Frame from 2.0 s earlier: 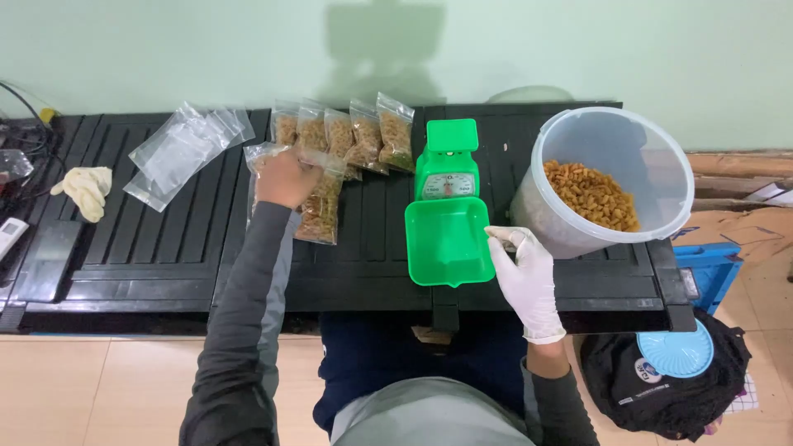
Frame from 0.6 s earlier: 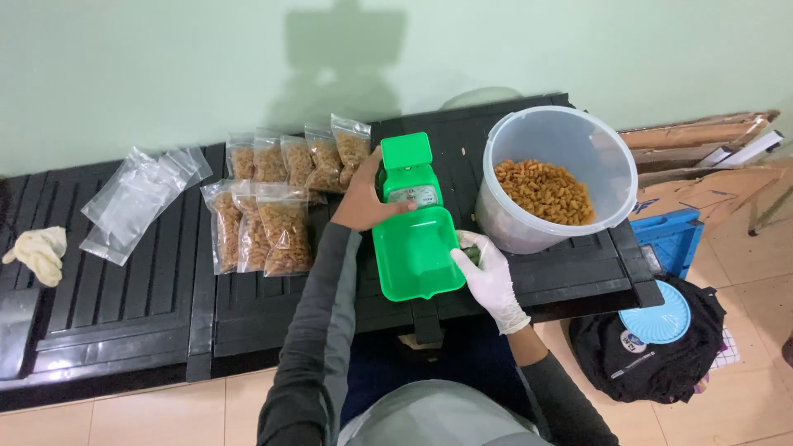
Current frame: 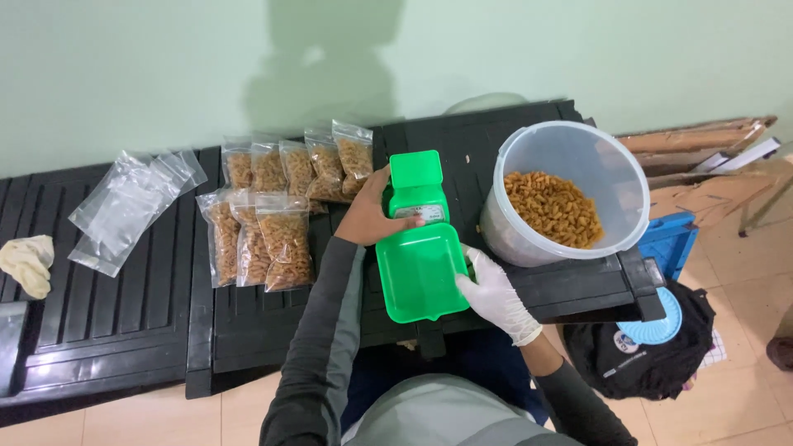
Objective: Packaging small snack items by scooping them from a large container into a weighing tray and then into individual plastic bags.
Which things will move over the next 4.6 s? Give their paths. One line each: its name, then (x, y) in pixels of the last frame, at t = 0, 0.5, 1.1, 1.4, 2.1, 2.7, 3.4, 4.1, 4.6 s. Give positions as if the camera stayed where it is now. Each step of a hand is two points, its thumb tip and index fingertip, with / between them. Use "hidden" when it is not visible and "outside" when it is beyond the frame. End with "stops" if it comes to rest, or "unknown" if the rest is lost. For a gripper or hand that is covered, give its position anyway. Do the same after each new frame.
green plastic weighing tray: (423, 273) (432, 286) (411, 213) (411, 212) (426, 218) stops
green kitchen dial scale: (418, 195) (415, 205) (417, 266) (419, 263) (415, 265) (417, 259) stops
left hand: (427, 221)/(399, 158) (409, 243)/(397, 175) (417, 277)/(412, 221) (416, 266)/(408, 221) (415, 276)/(410, 234) (393, 318)/(390, 279) (357, 368)/(355, 330) (422, 261)/(422, 230) (419, 255)/(421, 231)
right hand: (456, 275)/(453, 248) (483, 291)/(480, 232) (456, 217)/(458, 156) (454, 218)/(457, 154) (484, 222)/(494, 180) (465, 271)/(470, 267) (459, 222)/(461, 224) (494, 265)/(490, 259) (416, 210)/(409, 203)

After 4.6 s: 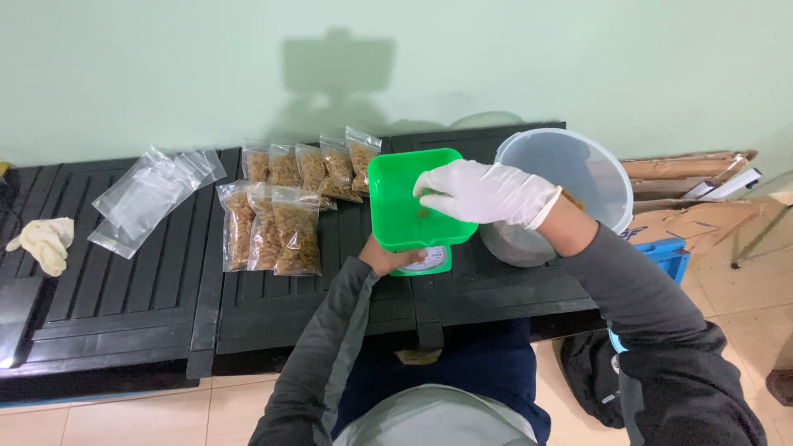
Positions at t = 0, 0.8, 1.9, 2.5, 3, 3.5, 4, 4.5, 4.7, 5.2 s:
green kitchen dial scale: (424, 258) (437, 271) stops
handful of brown snack pieces: hidden hidden hidden (538, 212) (539, 190) (539, 186) (541, 148) (418, 187) (416, 201) (432, 223)
left hand: (422, 256)/(425, 232) (426, 282)/(432, 248) (424, 283)/(428, 247) (424, 283)/(430, 245) (424, 282)/(429, 243) (425, 283)/(429, 241) (427, 282)/(428, 226) (431, 283)/(434, 239) (428, 282)/(433, 241) (430, 279)/(431, 222)
right hand: (423, 202)/(416, 197) (506, 205)/(516, 183) (518, 244)/(508, 202) (519, 221)/(515, 200) (519, 195)/(510, 184) (524, 192)/(514, 177) (517, 160)/(509, 159) (411, 205)/(403, 191) (410, 208)/(409, 202) (443, 159)/(443, 159)

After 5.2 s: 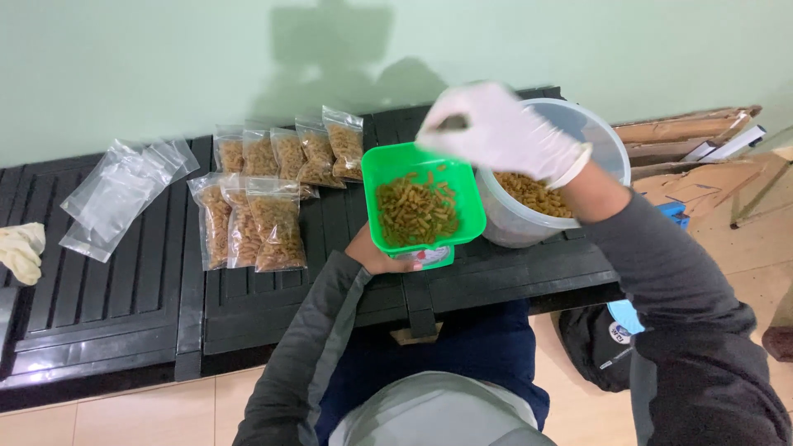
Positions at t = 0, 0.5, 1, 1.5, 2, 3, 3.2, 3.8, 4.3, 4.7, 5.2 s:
handful of brown snack pieces: hidden hidden hidden hidden (543, 188) (531, 166) (533, 166) (538, 140) (424, 153) (405, 188) (419, 205)
left hand: (419, 266)/(418, 205) (416, 266)/(424, 229) (414, 269)/(421, 239) (414, 270)/(425, 245) (416, 267)/(424, 233) (414, 266)/(420, 223) (413, 266)/(421, 226) (418, 264)/(419, 221) (417, 267)/(421, 228) (422, 269)/(419, 210) (417, 269)/(421, 216)
right hand: (422, 141)/(423, 140) (496, 160)/(495, 154) (510, 227)/(498, 173) (524, 220)/(508, 176) (524, 200)/(511, 171) (516, 176)/(504, 152) (515, 175)/(505, 158) (514, 155)/(505, 133) (423, 178)/(410, 175) (390, 207)/(396, 189) (399, 175)/(402, 168)

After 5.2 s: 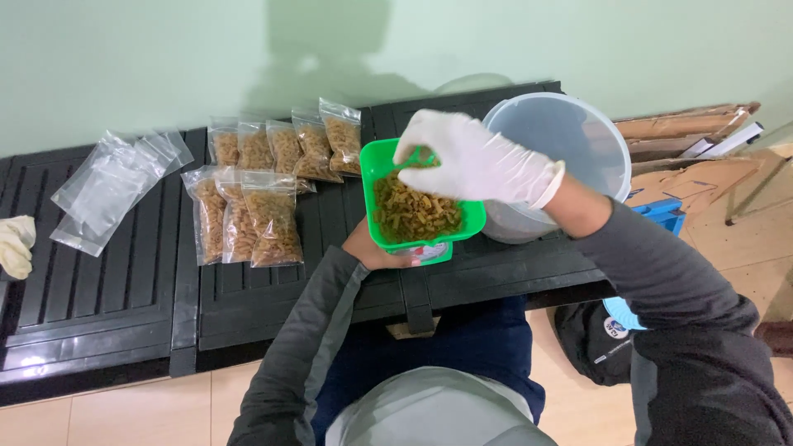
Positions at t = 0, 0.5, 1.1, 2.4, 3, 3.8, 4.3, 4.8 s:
handful of brown snack pieces: hidden hidden hidden (532, 127) (429, 179) (422, 196) hidden hidden
right hand: (398, 171)/(401, 164) (483, 155)/(497, 147) (478, 211)/(476, 171) (496, 135)/(493, 144) (414, 194)/(412, 186) (421, 180)/(412, 170) (510, 147)/(515, 154) (492, 152)/(486, 144)

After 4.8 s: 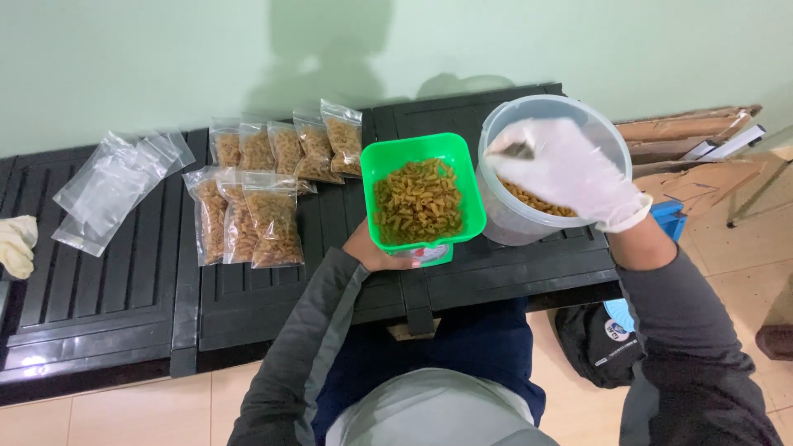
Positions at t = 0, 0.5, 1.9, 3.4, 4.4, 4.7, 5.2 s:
right hand: (492, 155)/(487, 146) (489, 211)/(488, 170) (428, 183)/(417, 176) (454, 200)/(455, 192) (461, 193)/(446, 186) (458, 191)/(441, 187) (465, 196)/(447, 176)

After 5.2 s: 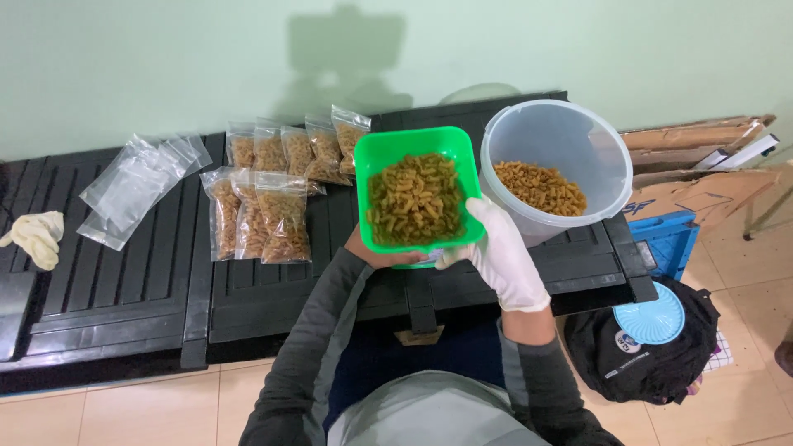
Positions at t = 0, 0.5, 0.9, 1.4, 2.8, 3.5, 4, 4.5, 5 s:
green plastic weighing tray: (419, 190) (458, 269) (436, 255) (423, 243) (427, 237) (420, 236) (417, 236) (408, 242) (408, 242)
green kitchen dial scale: (419, 259) (427, 189) (418, 158) (415, 150) stops
left hand: (422, 260)/(425, 209) (428, 221)/(416, 159) (425, 178)/(410, 117) (400, 175)/(369, 121) (397, 300)/(371, 203) (404, 289)/(377, 203) (404, 288)/(378, 207) (172, 197)/(168, 176) (168, 206)/(112, 184)
right hand: (468, 196)/(452, 178) (499, 275)/(477, 262) (470, 263)/(458, 251) (458, 249)/(451, 238) (468, 238)/(461, 233) (459, 238)/(456, 224) (450, 247)/(460, 231) (423, 250)/(415, 233) (413, 242)/(418, 235)

